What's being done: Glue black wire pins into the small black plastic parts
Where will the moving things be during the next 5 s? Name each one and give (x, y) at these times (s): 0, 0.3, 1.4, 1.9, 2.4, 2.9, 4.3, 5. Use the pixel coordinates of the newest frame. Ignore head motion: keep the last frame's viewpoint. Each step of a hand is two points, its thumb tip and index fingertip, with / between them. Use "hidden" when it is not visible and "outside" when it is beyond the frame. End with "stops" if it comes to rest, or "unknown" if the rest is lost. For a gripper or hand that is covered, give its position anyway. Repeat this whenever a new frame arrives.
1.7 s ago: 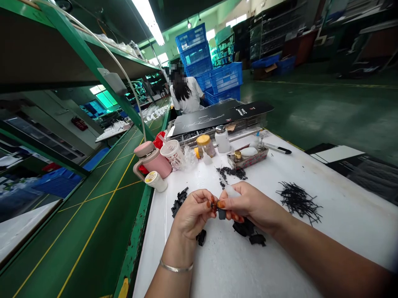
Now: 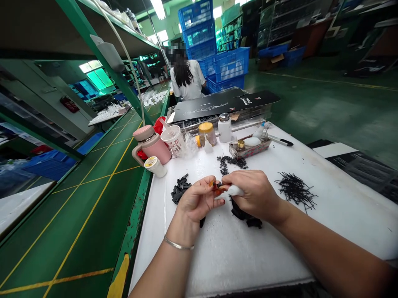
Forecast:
small white glue bottle: (235, 190) (241, 181) hidden hidden (240, 168) (238, 185) (245, 159) (247, 158)
small black plastic part: hidden hidden hidden hidden (202, 175) (210, 178) stops
black wire pin: hidden hidden hidden hidden hidden (217, 183) hidden (201, 183)
left hand: (217, 188)/(216, 183) (191, 169)/(190, 168) (184, 167)/(183, 162) unknown
right hand: (227, 188)/(224, 189) (234, 192)/(241, 195) (275, 181)/(278, 182) unknown

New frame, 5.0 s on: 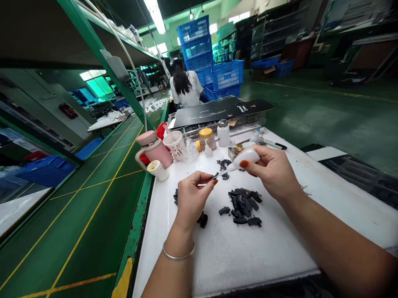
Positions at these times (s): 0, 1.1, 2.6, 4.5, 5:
small white glue bottle: (246, 158) (245, 161) (248, 156) hidden (242, 171)
small black plastic part: (215, 177) (213, 179) (213, 179) hidden (223, 177)

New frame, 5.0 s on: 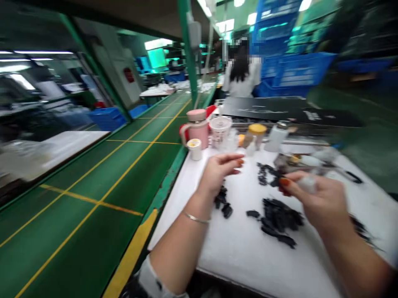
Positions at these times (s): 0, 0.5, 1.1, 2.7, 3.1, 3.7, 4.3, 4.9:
small white glue bottle: (308, 185) (298, 189) (330, 184) hidden hidden (312, 181) (312, 180) (315, 183)
small black plastic part: (275, 181) (269, 187) (290, 176) hidden hidden (278, 175) (288, 175) (289, 177)
left hand: (247, 163)/(248, 157) (226, 175)/(231, 176) (250, 179)/(252, 181) unknown
right hand: (282, 182)/(286, 185) (274, 185)/(277, 195) (296, 173)/(297, 183) unknown

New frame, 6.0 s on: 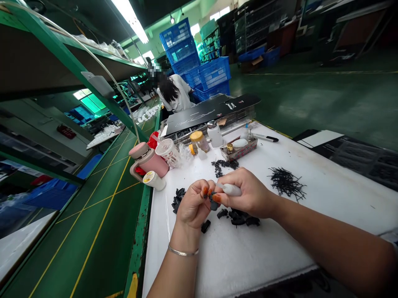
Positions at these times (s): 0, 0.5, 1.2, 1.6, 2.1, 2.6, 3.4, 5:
small white glue bottle: (231, 190) (232, 189) (230, 185) (227, 181) (227, 181) (227, 181) (230, 187) hidden
small black plastic part: (214, 203) (215, 203) (216, 203) (215, 202) (219, 191) (217, 201) (216, 203) hidden
right hand: (216, 199)/(222, 205) (217, 197)/(223, 206) (213, 199)/(223, 204) (214, 195)/(221, 202) (220, 186)/(222, 191) (216, 197)/(225, 201) (215, 199)/(224, 204) unknown

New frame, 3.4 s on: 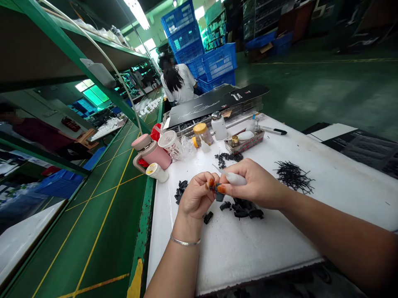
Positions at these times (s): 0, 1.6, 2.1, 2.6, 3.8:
small white glue bottle: (235, 179) hidden hidden (238, 156) hidden

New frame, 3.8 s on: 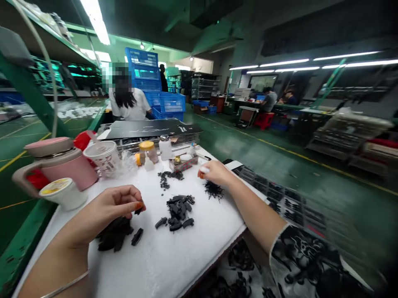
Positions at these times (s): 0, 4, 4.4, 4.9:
small white glue bottle: hidden (174, 166) (179, 180) (176, 187)
small black plastic part: (139, 209) (149, 181) (153, 183) (157, 184)
left hand: (142, 203)/(141, 203) (154, 184)/(157, 179) (157, 186)/(154, 184) (161, 189)/(156, 185)
right hand: (202, 177)/(200, 176) (158, 175)/(164, 179) (163, 185)/(164, 189) (169, 188)/(167, 188)

